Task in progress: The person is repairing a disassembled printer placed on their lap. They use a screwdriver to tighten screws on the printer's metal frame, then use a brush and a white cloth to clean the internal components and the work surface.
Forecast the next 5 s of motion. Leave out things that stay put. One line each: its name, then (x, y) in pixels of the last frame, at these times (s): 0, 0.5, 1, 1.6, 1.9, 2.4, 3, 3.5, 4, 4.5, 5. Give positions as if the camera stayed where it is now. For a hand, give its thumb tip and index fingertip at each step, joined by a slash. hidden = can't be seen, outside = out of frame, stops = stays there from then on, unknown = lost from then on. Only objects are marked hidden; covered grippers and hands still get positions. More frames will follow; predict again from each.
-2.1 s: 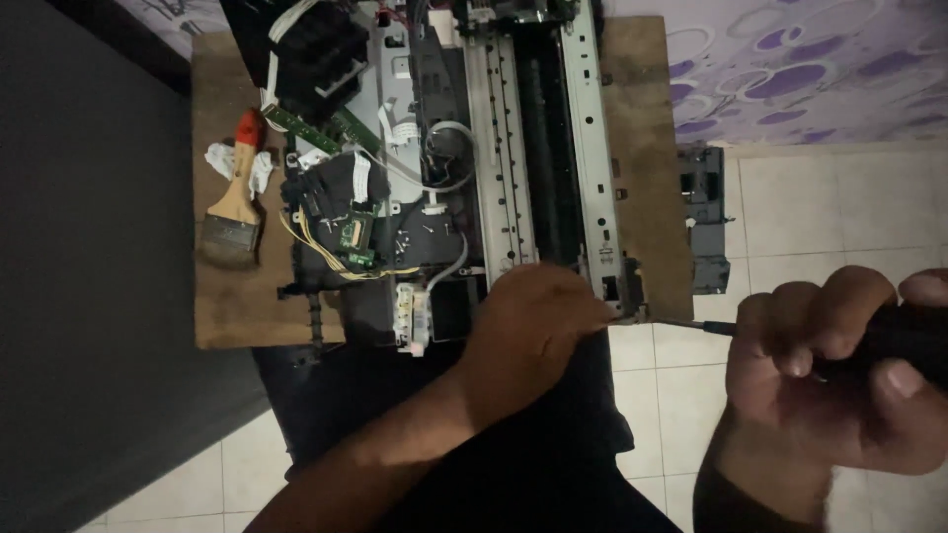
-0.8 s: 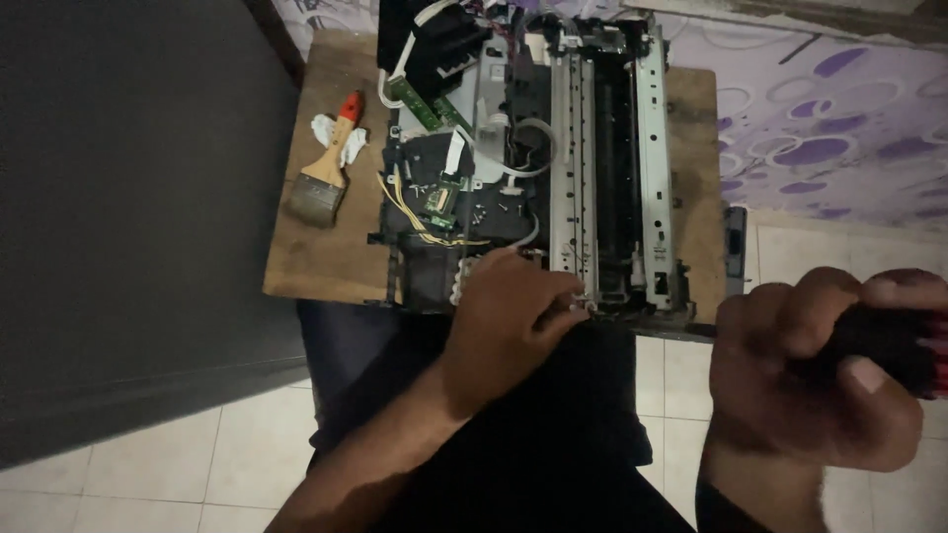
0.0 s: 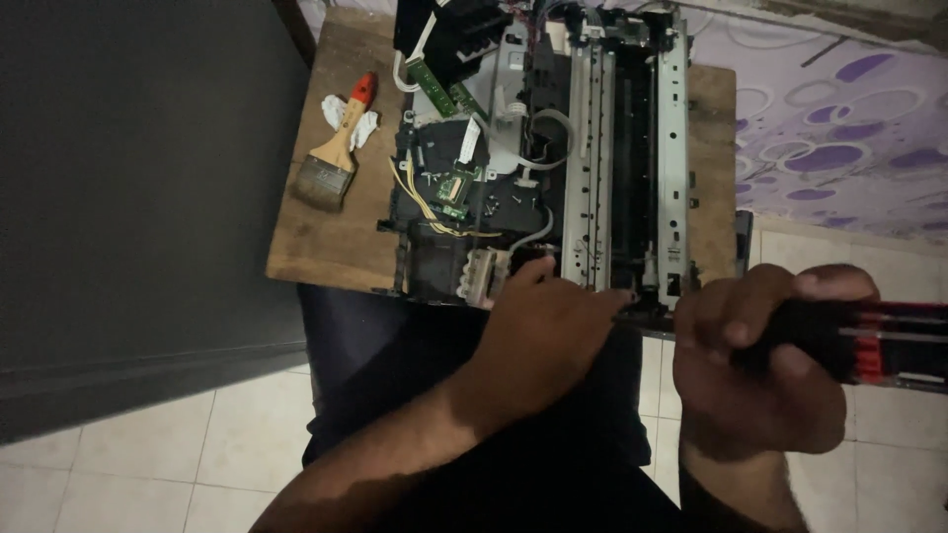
black and red electric screwdriver: (844, 342) (851, 343) (878, 344) (892, 336) (875, 330) (858, 316) (789, 235) (746, 219) (726, 219) (724, 220) (741, 234)
left hand: (617, 320)/(620, 307) (627, 326)/(624, 339) (637, 332)/(646, 303) (626, 316)/(643, 296) (629, 320)/(645, 296) (628, 297)/(642, 276) (588, 312)/(607, 227) (582, 260)/(589, 215) (587, 292)/(599, 214) (651, 270)/(642, 261) (646, 268)/(641, 260)
right hand: (783, 356)/(807, 296) (822, 367)/(844, 306) (823, 364)/(844, 304) (826, 351)/(847, 301) (818, 345)/(838, 293) (787, 324)/(800, 281) (734, 244)/(752, 206) (690, 228)/(709, 191) (669, 229)/(686, 192) (679, 234)/(690, 198) (724, 254)/(759, 173)

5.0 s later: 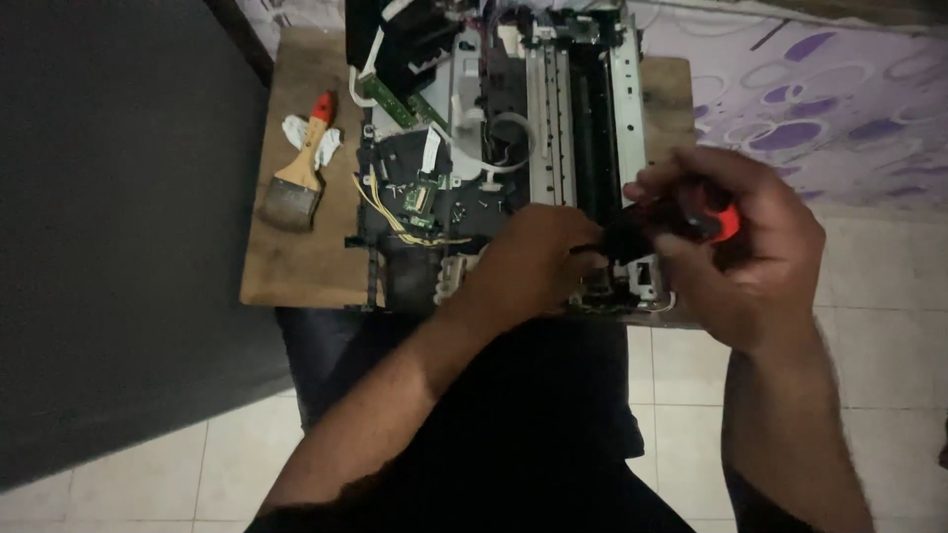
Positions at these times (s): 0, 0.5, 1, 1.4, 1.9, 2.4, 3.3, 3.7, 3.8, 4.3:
black and red electric screwdriver: (674, 219) (657, 210) (667, 217) (663, 220) (640, 213) (653, 209) (661, 216) (657, 230) (665, 216) (662, 214)
left hand: (602, 260)/(598, 252) (609, 252)/(594, 256) (609, 252)/(608, 249) (612, 254)/(602, 257) (594, 254)/(594, 248) (599, 256)/(604, 241) (603, 259)/(611, 235) (602, 257)/(592, 271) (600, 254)/(600, 266) (602, 258)/(593, 273)
right hand: (661, 239)/(684, 160) (644, 233)/(650, 148) (645, 236)/(645, 165) (648, 249)/(637, 171) (642, 252)/(623, 163) (635, 248)/(640, 161) (643, 245)/(647, 167) (660, 260)/(633, 185) (643, 252)/(645, 172) (641, 254)/(650, 181)

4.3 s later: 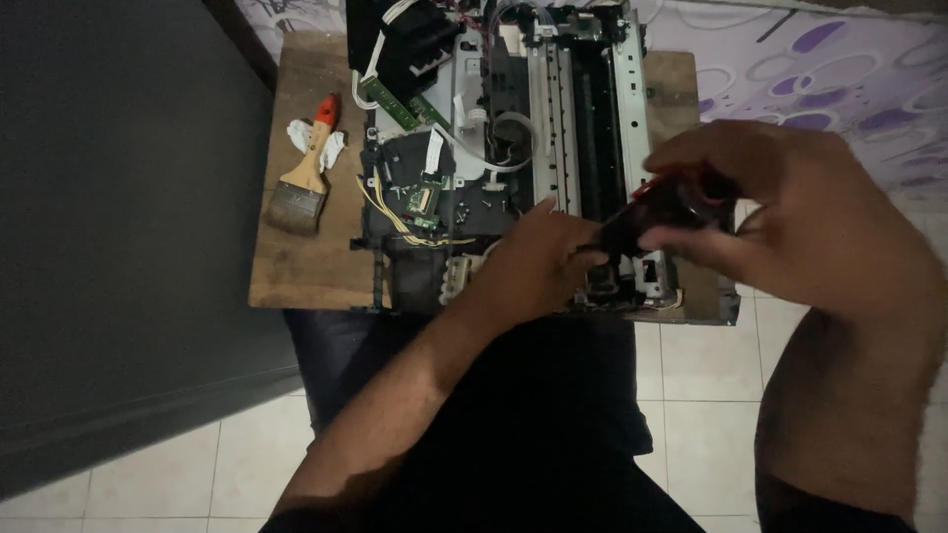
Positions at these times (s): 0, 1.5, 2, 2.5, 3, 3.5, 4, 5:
black and red electric screwdriver: (667, 212) (674, 201) (707, 225) (802, 235) (890, 271) (896, 280) (884, 276) (866, 257)
left hand: (607, 256)/(598, 272) (482, 212)/(495, 175) (460, 201)/(481, 208) (480, 194)/(488, 204) (622, 270)/(660, 262) (661, 277)/(668, 265) (664, 283)/(666, 268) (659, 286)/(659, 277)
right hand: (646, 252)/(654, 179) (627, 260)/(645, 154) (630, 242)/(651, 204) (762, 260)/(780, 209) (835, 300)/(859, 246) (803, 304)/(838, 255) (790, 299)/(818, 252) (776, 289)/(798, 245)

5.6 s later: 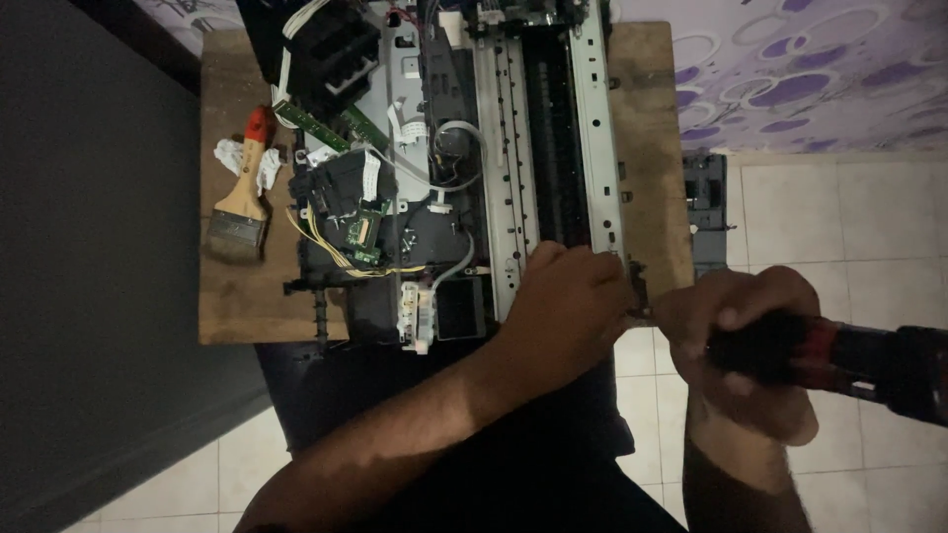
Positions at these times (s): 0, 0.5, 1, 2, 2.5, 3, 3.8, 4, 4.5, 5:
black and red electric screwdriver: (822, 355) (804, 341) (784, 345) (796, 311) (784, 315) (772, 338) (777, 331) (776, 328) (761, 335) (755, 313)
left hand: (632, 314)/(621, 310) (595, 302)/(631, 252) (578, 298)/(618, 262) (594, 302)/(605, 290) (595, 303)/(602, 292) (590, 296)/(595, 302) (591, 305)/(595, 302) (588, 304)/(597, 300) (590, 315)/(611, 305) (588, 322)/(603, 321)
right hand: (731, 378)/(733, 332) (723, 368)/(724, 322) (697, 361)/(702, 319) (683, 314)/(911, 296) (763, 349)/(823, 249) (760, 367)/(746, 270) (746, 367)/(776, 271) (769, 376)/(784, 252) (728, 364)/(775, 276) (740, 341)/(798, 226)

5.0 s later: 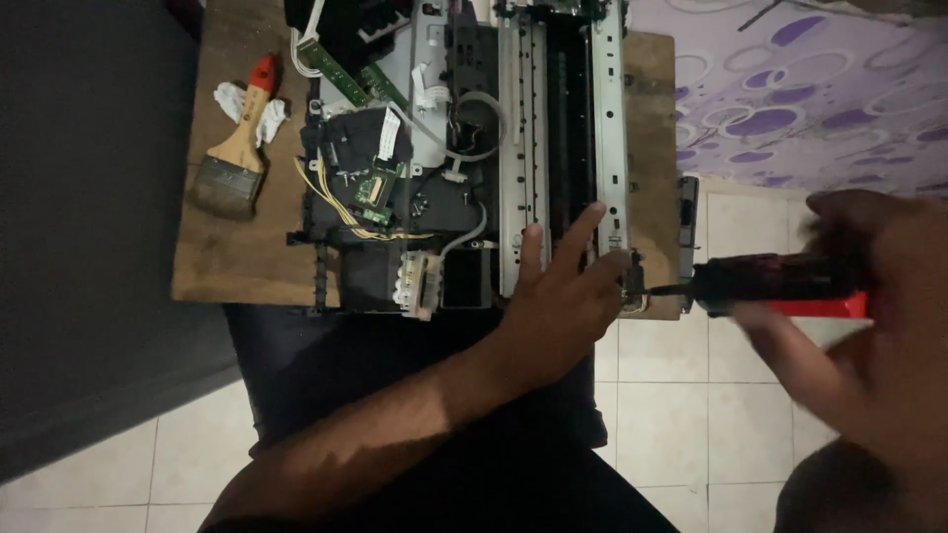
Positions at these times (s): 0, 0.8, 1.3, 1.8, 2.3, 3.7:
right hand: (758, 309)/(818, 205) (780, 321)/(821, 203) (776, 328)/(799, 196) (756, 334)/(789, 219) (745, 327)/(789, 274) (757, 330)/(778, 240)

